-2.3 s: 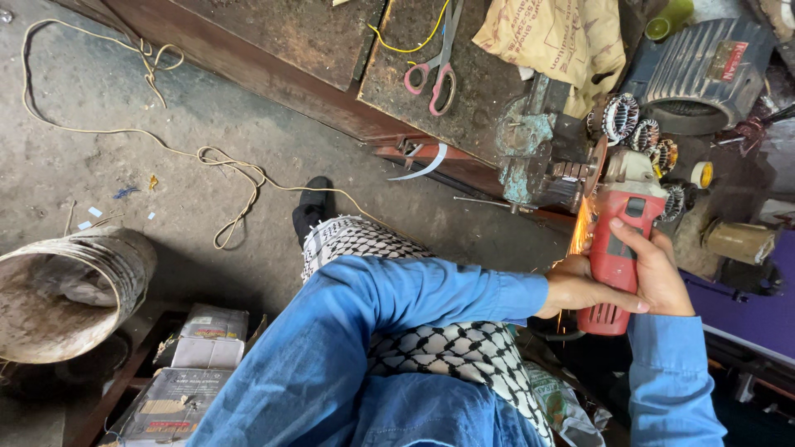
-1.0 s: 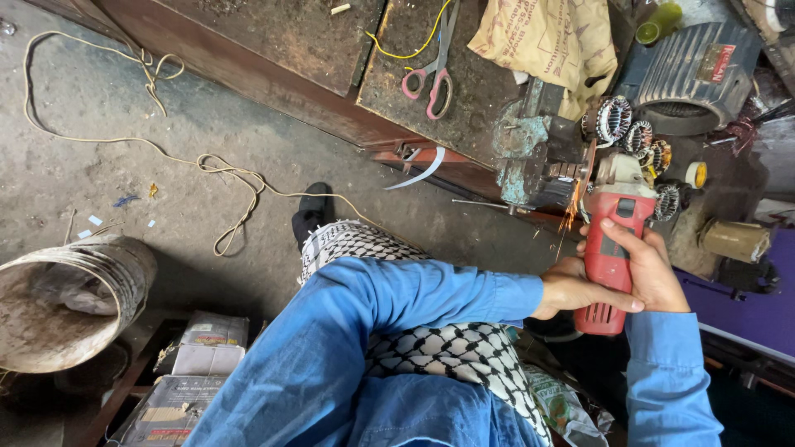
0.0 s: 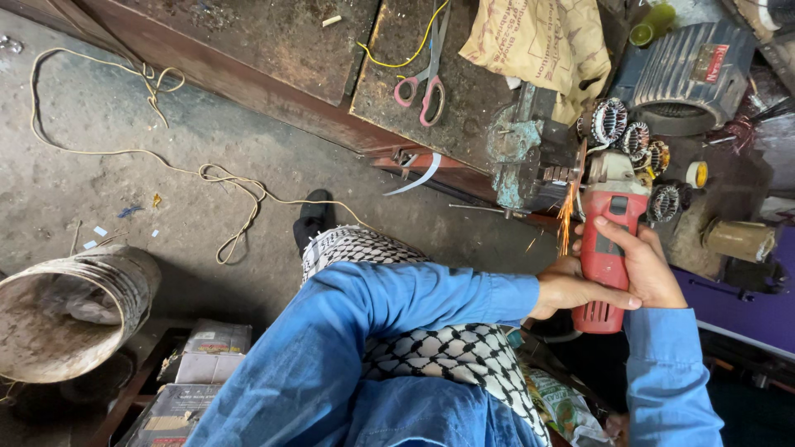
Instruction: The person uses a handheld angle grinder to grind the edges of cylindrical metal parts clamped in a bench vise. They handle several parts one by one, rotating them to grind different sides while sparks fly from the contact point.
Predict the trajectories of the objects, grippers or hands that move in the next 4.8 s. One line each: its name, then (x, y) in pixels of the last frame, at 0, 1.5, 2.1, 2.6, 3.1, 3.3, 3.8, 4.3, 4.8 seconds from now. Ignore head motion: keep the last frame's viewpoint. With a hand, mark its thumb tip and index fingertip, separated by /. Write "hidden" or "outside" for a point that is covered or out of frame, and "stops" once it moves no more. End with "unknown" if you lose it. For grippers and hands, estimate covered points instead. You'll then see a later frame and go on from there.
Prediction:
red angle grinder: (609, 238) (603, 238) (602, 239) (602, 240) (650, 257) (656, 270) (496, 151) (472, 87) (476, 92)
left hand: (630, 308)/(626, 277) (625, 308)/(619, 285) (619, 308)/(616, 284) (619, 308)/(616, 286) (623, 349)/(605, 307) (611, 355)/(598, 302) (448, 212)/(438, 176) (425, 144)/(426, 118) (442, 147)/(437, 108)
right hand: (601, 222)/(595, 216) (596, 224)/(588, 219) (594, 227)/(590, 222) (593, 228)/(587, 219) (697, 252)/(646, 237) (700, 283)/(651, 254) (588, 276)/(566, 265) (568, 246)/(559, 240) (556, 218)/(558, 217)

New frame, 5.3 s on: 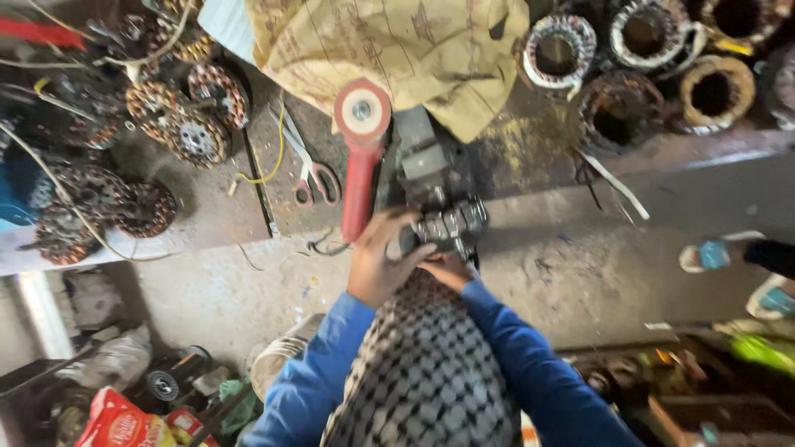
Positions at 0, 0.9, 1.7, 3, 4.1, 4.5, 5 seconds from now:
red angle grinder: (361, 155) (361, 155) (361, 155) (361, 155) (335, 208) (519, 209) outside
slotted metal motor core with shaft: (448, 223) (349, 215) (5, 246) hidden hidden hidden hidden
left hand: (433, 245)/(415, 214) (326, 221)/(317, 190) outside/(0, 223) (76, 62)/(45, 54) (373, 277)/(368, 229) (510, 312)/(492, 227) (572, 444)/(608, 390)
right hand: (404, 257)/(416, 250) (396, 313)/(394, 299) (329, 58)/(339, 58) (399, 271)/(407, 266) (383, 216)/(369, 196) (580, 224)/(525, 181) (697, 446)/(704, 411)

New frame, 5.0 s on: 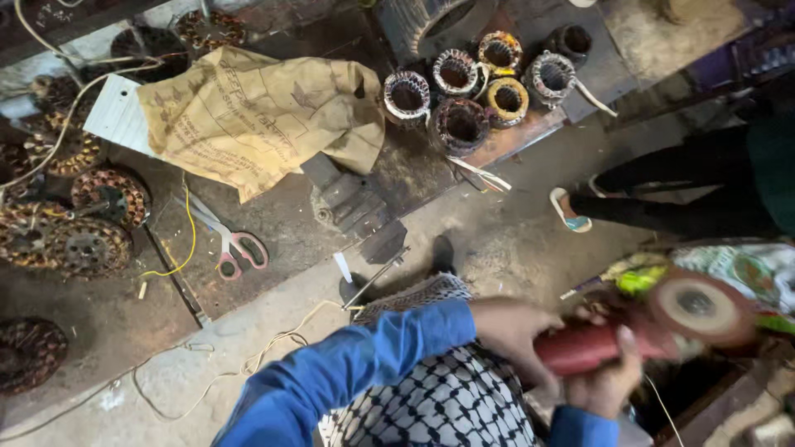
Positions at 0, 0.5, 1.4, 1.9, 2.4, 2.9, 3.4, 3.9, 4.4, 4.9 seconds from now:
red angle grinder: (634, 335) (690, 252) (525, 177) (551, 182) (513, 182) (486, 178) (489, 173) (492, 172) (492, 172) (494, 180)
dark stator ring with white leads: (460, 125) (445, 123) (402, 168) (405, 170) (403, 167) (409, 169) (419, 164) (425, 164) stops
left hand: (548, 385)/(551, 332) (455, 159)/(444, 138) (380, 164)/(369, 169) (405, 176)/(379, 186) (382, 157)/(369, 167) (386, 154)/(386, 169) (401, 156)/(406, 162) (409, 155)/(417, 161) stops
right hand: (622, 335)/(613, 312) (673, 253)/(675, 236) (508, 191)/(507, 179) (532, 195)/(532, 183) (492, 193)/(490, 182) (468, 191)/(462, 178) (474, 185)/(470, 177) (485, 179)/(479, 176) (480, 176)/(475, 174) (481, 184)/(478, 178)

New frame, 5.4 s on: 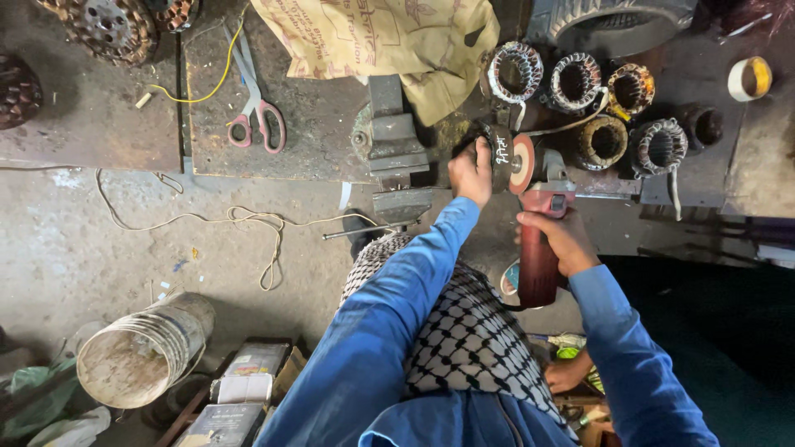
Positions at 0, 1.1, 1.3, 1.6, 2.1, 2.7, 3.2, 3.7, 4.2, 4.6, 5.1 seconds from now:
red angle grinder: (542, 220) (541, 219) (540, 211) (538, 200) (544, 221) (533, 214) (531, 214) (530, 212) (531, 210) (531, 220) (529, 222)
dark stator ring with white leads: (496, 156) (495, 142) (491, 136) (491, 135) (485, 150) (487, 146) (487, 149) (486, 140) (487, 135) (486, 134) (480, 131)
left hand: (482, 137)/(484, 142) (480, 115)/(482, 131) (475, 104)/(474, 124) (475, 103)/(470, 126) (471, 119)/(463, 140) (470, 112)/(462, 133) (472, 107)/(462, 127) (467, 101)/(462, 124) (464, 97)/(461, 119) (461, 91)/(460, 113) (461, 75)/(447, 100)
right hand: (523, 219)/(526, 209) (521, 217)/(527, 204) (521, 211)/(525, 195) (519, 201)/(521, 192) (525, 222)/(528, 211) (513, 210)/(510, 207) (512, 210)/(514, 203) (510, 210)/(511, 205) (510, 209)/(513, 203) (510, 219)/(512, 210) (506, 221)/(509, 213)

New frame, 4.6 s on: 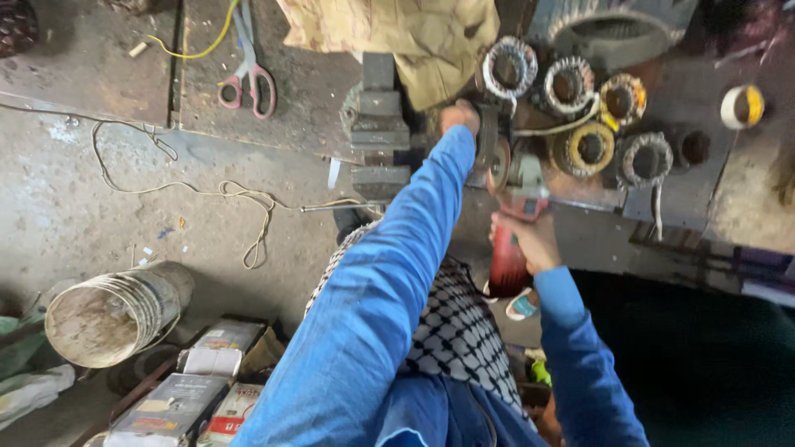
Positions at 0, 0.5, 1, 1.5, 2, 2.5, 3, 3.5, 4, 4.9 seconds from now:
red angle grinder: (517, 221) (516, 223) (558, 251) (533, 216) (528, 206) (530, 210) (529, 208) (523, 211) (526, 205) (519, 207)
dark stator ring with white leads: (483, 133) (478, 128) (480, 125) (470, 144) (472, 147) (481, 151) (485, 153) (483, 152) stops
left hand: (463, 86)/(460, 109) (464, 70)/(449, 94) (475, 121)/(466, 114) (469, 113)/(448, 126) (466, 112)/(451, 131) (473, 122)/(466, 136) (480, 129)/(472, 146) (475, 124)/(470, 141) (472, 115)/(465, 135) (465, 111)/(458, 132)
right hand: (496, 217)/(500, 210) (493, 220)/(497, 213) (542, 246)/(545, 239) (514, 209)/(516, 200) (509, 202)/(511, 192) (512, 206)/(516, 196) (510, 199)/(513, 192) (508, 205)/(511, 195) (509, 200)/(512, 192) (502, 203)/(506, 193)

